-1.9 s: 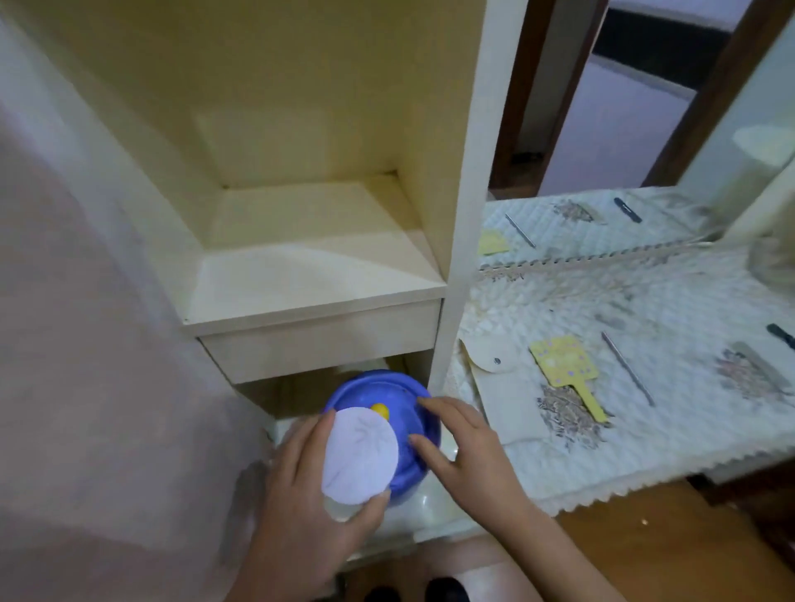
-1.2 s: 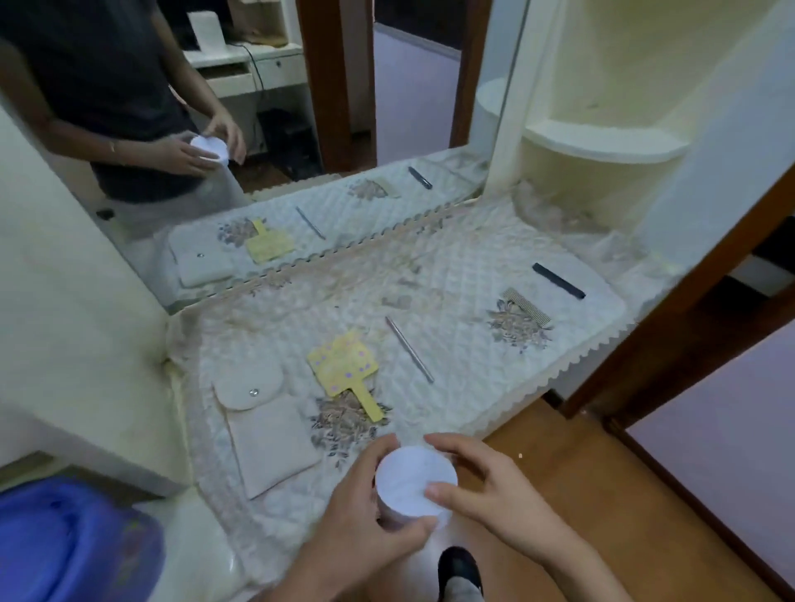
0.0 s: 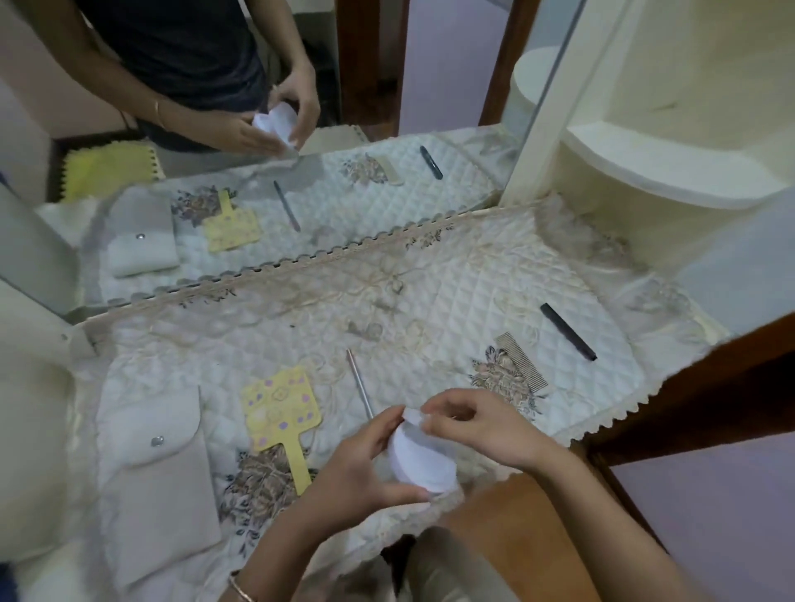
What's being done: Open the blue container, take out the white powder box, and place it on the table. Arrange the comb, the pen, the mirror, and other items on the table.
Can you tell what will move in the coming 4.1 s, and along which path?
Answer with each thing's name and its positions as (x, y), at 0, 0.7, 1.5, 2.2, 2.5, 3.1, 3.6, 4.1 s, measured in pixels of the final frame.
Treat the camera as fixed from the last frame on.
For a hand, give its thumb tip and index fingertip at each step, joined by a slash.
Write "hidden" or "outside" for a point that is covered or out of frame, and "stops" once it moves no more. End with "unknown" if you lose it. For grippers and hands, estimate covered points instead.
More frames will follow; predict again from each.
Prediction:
white round powder compact: (421, 459) (460, 389) (436, 374) (445, 371) (443, 372) (441, 365) stops
pale comb: (522, 364) (522, 364) (522, 364) (509, 360) (461, 359) (480, 363) (467, 358) (467, 358)
black makeup pen: (568, 331) (568, 331) (568, 331) (568, 331) (568, 331) (547, 312) (507, 347) (523, 341)
small black pen cap: hidden hidden hidden hidden hidden hidden (421, 315) (494, 343)
left hand: (437, 494)/(417, 409) (489, 403)/(448, 376) (454, 399)/(408, 371) (468, 388)/(430, 366) (455, 386)/(412, 378) (487, 345)/(476, 334) (431, 304)/(448, 305) (505, 335)/(496, 332)
right hand: (417, 422)/(420, 420) (441, 340)/(450, 353) (427, 317)/(427, 326) (507, 364)/(517, 337) (463, 360)/(471, 340) (540, 313)/(536, 309) (504, 356)/(510, 359) (513, 328)/(510, 329)

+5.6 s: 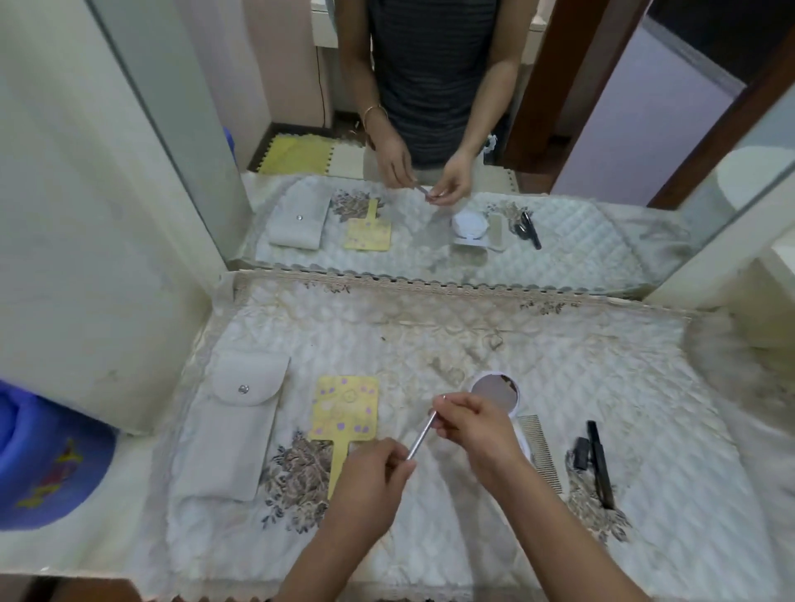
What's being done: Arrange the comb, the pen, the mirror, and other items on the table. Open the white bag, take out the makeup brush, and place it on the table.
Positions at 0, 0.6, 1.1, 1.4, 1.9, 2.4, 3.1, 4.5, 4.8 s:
white round powder compact: (512, 434) (512, 434) (512, 434) (512, 434) (498, 451) (495, 448) (474, 448) stops
thin silver makeup pencil: (420, 439) (412, 466) (438, 468) stops
yellow hand mirror: (344, 415) (344, 415) (344, 415) (347, 413) (408, 430) (427, 438) (343, 443) stops
white snap pouch: (234, 425) (234, 425) (234, 425) (234, 425) (234, 425) (234, 425) (243, 426) (263, 477) (255, 486)
bunch of silver makeup brushes: hidden hidden hidden hidden hidden hidden hidden (217, 411) (231, 427)
left hand: (413, 453)/(412, 461) (421, 441)/(415, 448) (431, 451)/(427, 447) (349, 462)/(335, 441) (401, 482)/(395, 450) (420, 486)/(407, 454) (248, 420)/(210, 386) (275, 457)/(288, 420) (274, 462)/(286, 431)
right hand: (432, 401)/(431, 405) (451, 427)/(449, 429) (450, 436)/(449, 445) (457, 427)/(452, 421) (480, 476)/(508, 420) (477, 481)/(496, 427) (252, 411)/(264, 373) (294, 404)/(299, 404) (290, 412)/(304, 428)

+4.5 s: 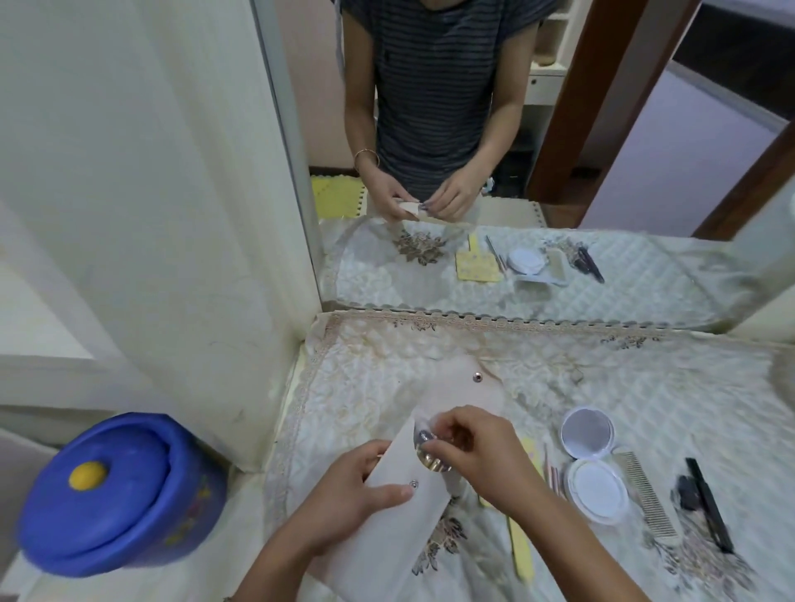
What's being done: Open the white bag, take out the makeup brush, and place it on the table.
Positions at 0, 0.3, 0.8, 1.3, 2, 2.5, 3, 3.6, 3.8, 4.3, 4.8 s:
white snap pouch: (395, 515) (386, 525) (396, 525) (392, 533) (350, 528) (379, 530) (389, 525) (382, 520) (379, 507) (380, 496) (387, 491)
bunch of silver makeup brushes: (431, 452) (428, 467) (440, 467) (455, 453) (442, 494) (438, 513) (438, 513) (438, 513) (438, 513) (424, 483) (432, 488)
left hand: (413, 495)/(412, 458) (408, 500)/(412, 469) (409, 509)/(414, 477) (408, 523)/(409, 489) (360, 505)/(350, 482) (393, 498)/(384, 475) (388, 489)/(403, 474) (388, 472)/(387, 459) (385, 464)/(377, 452) (416, 517)/(409, 462) (431, 538)/(428, 474)
right hand: (421, 442)/(437, 442) (417, 450)/(432, 466) (438, 444)/(444, 457) (477, 401)/(473, 400) (438, 431)/(435, 426) (410, 400)/(411, 397) (406, 471)/(396, 473) (434, 463)/(428, 457) (458, 488)/(457, 468) (438, 495)/(429, 460) (450, 472)/(447, 451)

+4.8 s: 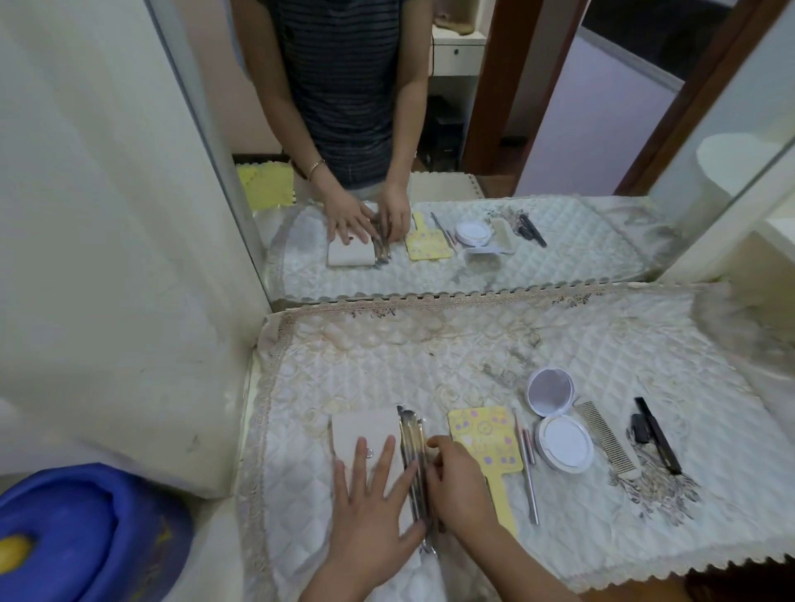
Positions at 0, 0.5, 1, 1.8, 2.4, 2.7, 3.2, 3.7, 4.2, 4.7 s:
white round powder compact: (564, 441) (564, 441) (564, 441) (564, 441) (566, 441) (558, 442) (545, 449) stops
pale comb: (607, 438) (607, 438) (607, 438) (607, 438) (607, 438) (607, 438) (607, 438) (595, 428) (651, 430) (651, 430)
black makeup pen: (658, 436) (658, 436) (658, 436) (658, 436) (658, 436) (658, 436) (658, 436) (658, 436) (653, 424) (612, 436)
small black pen cap: (640, 428) (640, 428) (640, 428) (640, 428) (640, 428) (640, 428) (640, 428) (640, 428) (639, 423) (600, 435)
thin silver makeup pencil: (527, 472) (527, 472) (527, 472) (527, 472) (528, 490) (528, 499) (516, 473) stops
small silver pencil cap: (528, 446) (528, 446) (528, 446) (533, 437) hidden hidden hidden hidden hidden (511, 454)
yellow hand mirror: (486, 444) (487, 441) (462, 450) stops
left hand: (420, 522)/(407, 460) (424, 532)/(404, 467) (430, 514)/(411, 477) (501, 484)/(481, 454) (527, 483)/(522, 445) (537, 477)/(515, 453) (525, 477)/(496, 436) (539, 489)/(520, 441) (582, 473)/(566, 433) (614, 508)/(599, 467)
right hand: (429, 454)/(424, 434) (440, 466)/(435, 450) (460, 469)/(452, 471) (528, 491)/(514, 445) (570, 458)/(565, 417) (561, 477)/(557, 426) (544, 474)/(543, 418) (631, 465)/(571, 422) (643, 422)/(640, 404) (609, 431)/(600, 416)

